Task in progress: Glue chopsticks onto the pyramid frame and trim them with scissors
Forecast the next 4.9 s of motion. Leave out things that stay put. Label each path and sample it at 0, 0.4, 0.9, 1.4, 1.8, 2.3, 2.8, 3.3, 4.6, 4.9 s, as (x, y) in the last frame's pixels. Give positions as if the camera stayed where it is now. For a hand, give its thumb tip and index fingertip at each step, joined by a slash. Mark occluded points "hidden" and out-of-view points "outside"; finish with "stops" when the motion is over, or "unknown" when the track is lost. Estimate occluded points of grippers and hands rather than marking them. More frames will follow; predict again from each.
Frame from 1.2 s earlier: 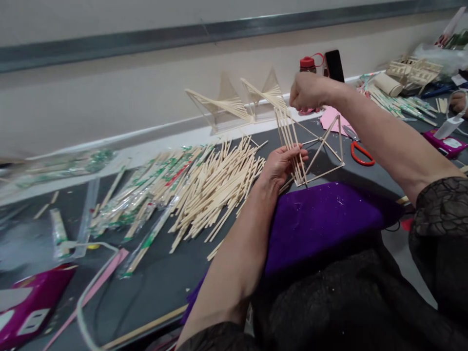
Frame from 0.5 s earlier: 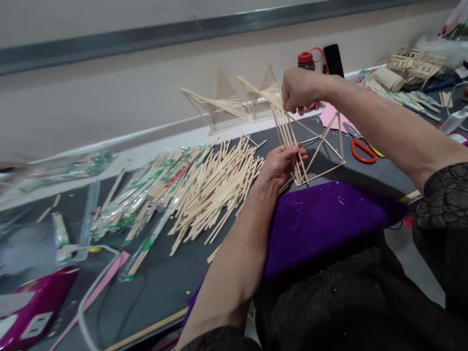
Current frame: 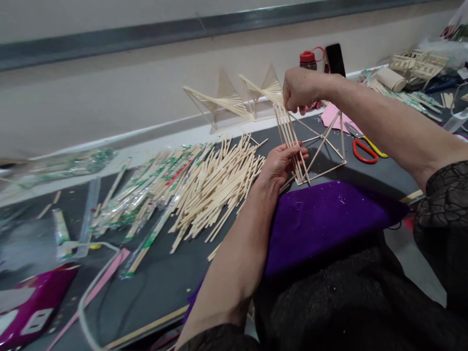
right hand: (294, 109)/(291, 114) (294, 108)/(291, 114) (294, 112)/(291, 116) (293, 110)/(292, 115) (294, 112)/(289, 114) (291, 75)/(288, 88) (318, 174)/(316, 179) (311, 173)/(310, 174) (308, 176)/(309, 177) unknown

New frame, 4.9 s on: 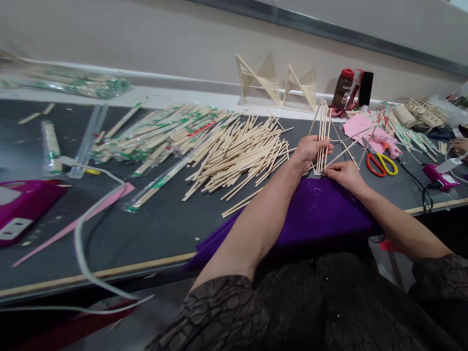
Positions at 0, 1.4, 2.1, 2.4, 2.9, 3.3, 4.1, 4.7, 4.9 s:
wooden chopstick: (328, 141) (323, 143) (324, 144) (324, 144) (325, 143) (328, 142) (301, 180) (328, 183) (328, 186)
left hand: (330, 143)/(330, 142) (328, 145)/(327, 143) (329, 145)/(327, 143) (328, 145)/(328, 143) (327, 145)/(328, 143) (331, 135)/(327, 142) (345, 158)/(337, 162) (346, 160)/(339, 160) (348, 161)/(339, 161)

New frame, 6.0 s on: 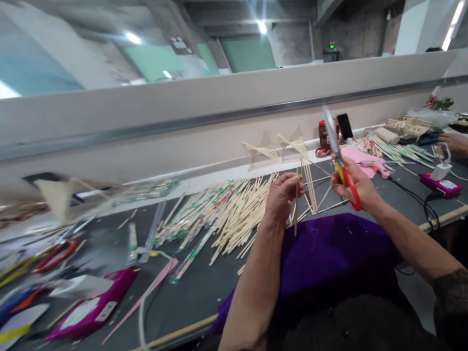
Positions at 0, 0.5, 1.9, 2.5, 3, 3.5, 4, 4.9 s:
wooden chopstick: (296, 202) (286, 202) (294, 200) (293, 201) (293, 205) (299, 201) stops
scissors with red and yellow handles: (341, 166) (315, 190) (317, 192) stops
left hand: (301, 178)/(300, 179) (288, 178)/(287, 180) (296, 185)/(296, 184) (298, 182)/(297, 184) (296, 183)/(297, 190) (300, 184)/(301, 192) stops
right hand: (331, 188)/(329, 159) (312, 209)/(307, 182) (316, 200)/(309, 190) (310, 207)/(309, 185) (310, 209)/(308, 185) (309, 208)/(307, 186) (317, 201)/(311, 192) (310, 210)/(308, 184)

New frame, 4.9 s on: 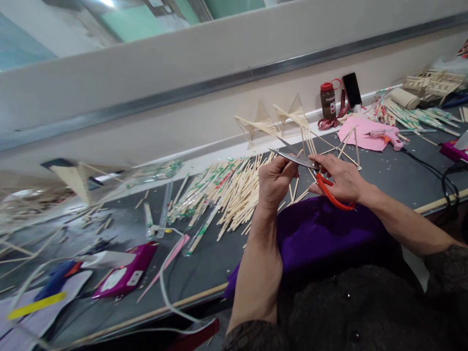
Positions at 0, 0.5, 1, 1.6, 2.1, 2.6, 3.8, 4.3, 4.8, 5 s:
left hand: (297, 161)/(299, 168) (301, 159)/(301, 174) (301, 158)/(299, 165) (300, 158)/(296, 177) (302, 159)/(296, 177) (302, 162)/(296, 163) (298, 165)/(299, 173) (305, 164)/(297, 169) stops
right hand: (310, 187)/(307, 160) (322, 179)/(310, 165) (319, 180)/(311, 163) (311, 188)/(308, 162) (314, 184)/(308, 168) (317, 181)/(311, 169) (310, 187)/(306, 166) (314, 182)/(308, 167) (307, 191)/(307, 163) (309, 189)/(307, 166)

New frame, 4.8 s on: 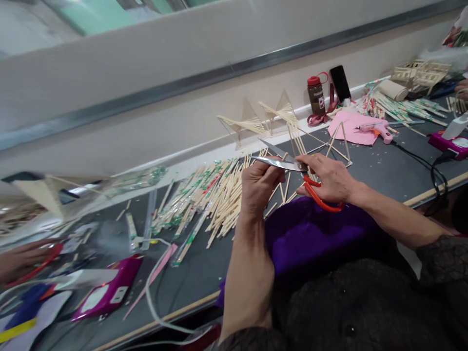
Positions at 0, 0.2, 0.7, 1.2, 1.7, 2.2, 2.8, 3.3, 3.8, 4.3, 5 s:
left hand: (286, 160)/(285, 168) (288, 161)/(286, 169) (291, 162)/(286, 167) (286, 161)/(284, 180) (289, 161)/(286, 184) (288, 162)/(287, 167) (287, 162)/(284, 179) (289, 161)/(288, 177) (290, 161)/(289, 168) (288, 164)/(285, 178) (294, 164)/(291, 177)
right hand: (297, 190)/(295, 162) (299, 189)/(296, 165) (307, 181)/(299, 166) (298, 191)/(296, 163) (309, 182)/(302, 170) (302, 185)/(301, 168) (300, 189)/(301, 170) (309, 182)/(303, 171) (302, 187)/(303, 168) (301, 190)/(301, 169) (308, 183)/(300, 167)

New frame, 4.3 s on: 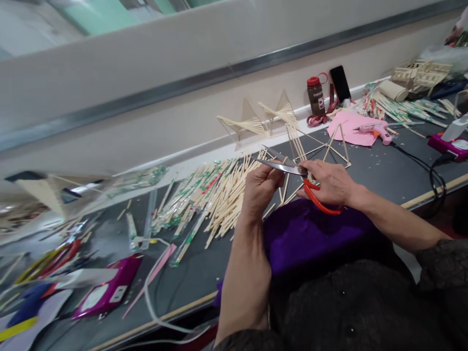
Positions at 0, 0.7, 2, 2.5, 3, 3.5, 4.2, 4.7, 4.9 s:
left hand: (286, 165)/(283, 180) (292, 165)/(289, 178) (290, 166)/(289, 178) (292, 168)/(291, 172) (290, 169)/(290, 181) (292, 170)/(291, 186) (290, 168)/(290, 170) (288, 169)/(291, 179) (289, 169)/(289, 182)
right hand: (300, 191)/(300, 171) (306, 185)/(298, 168) (305, 186)/(299, 166) (311, 183)/(301, 168) (303, 193)/(298, 165) stops

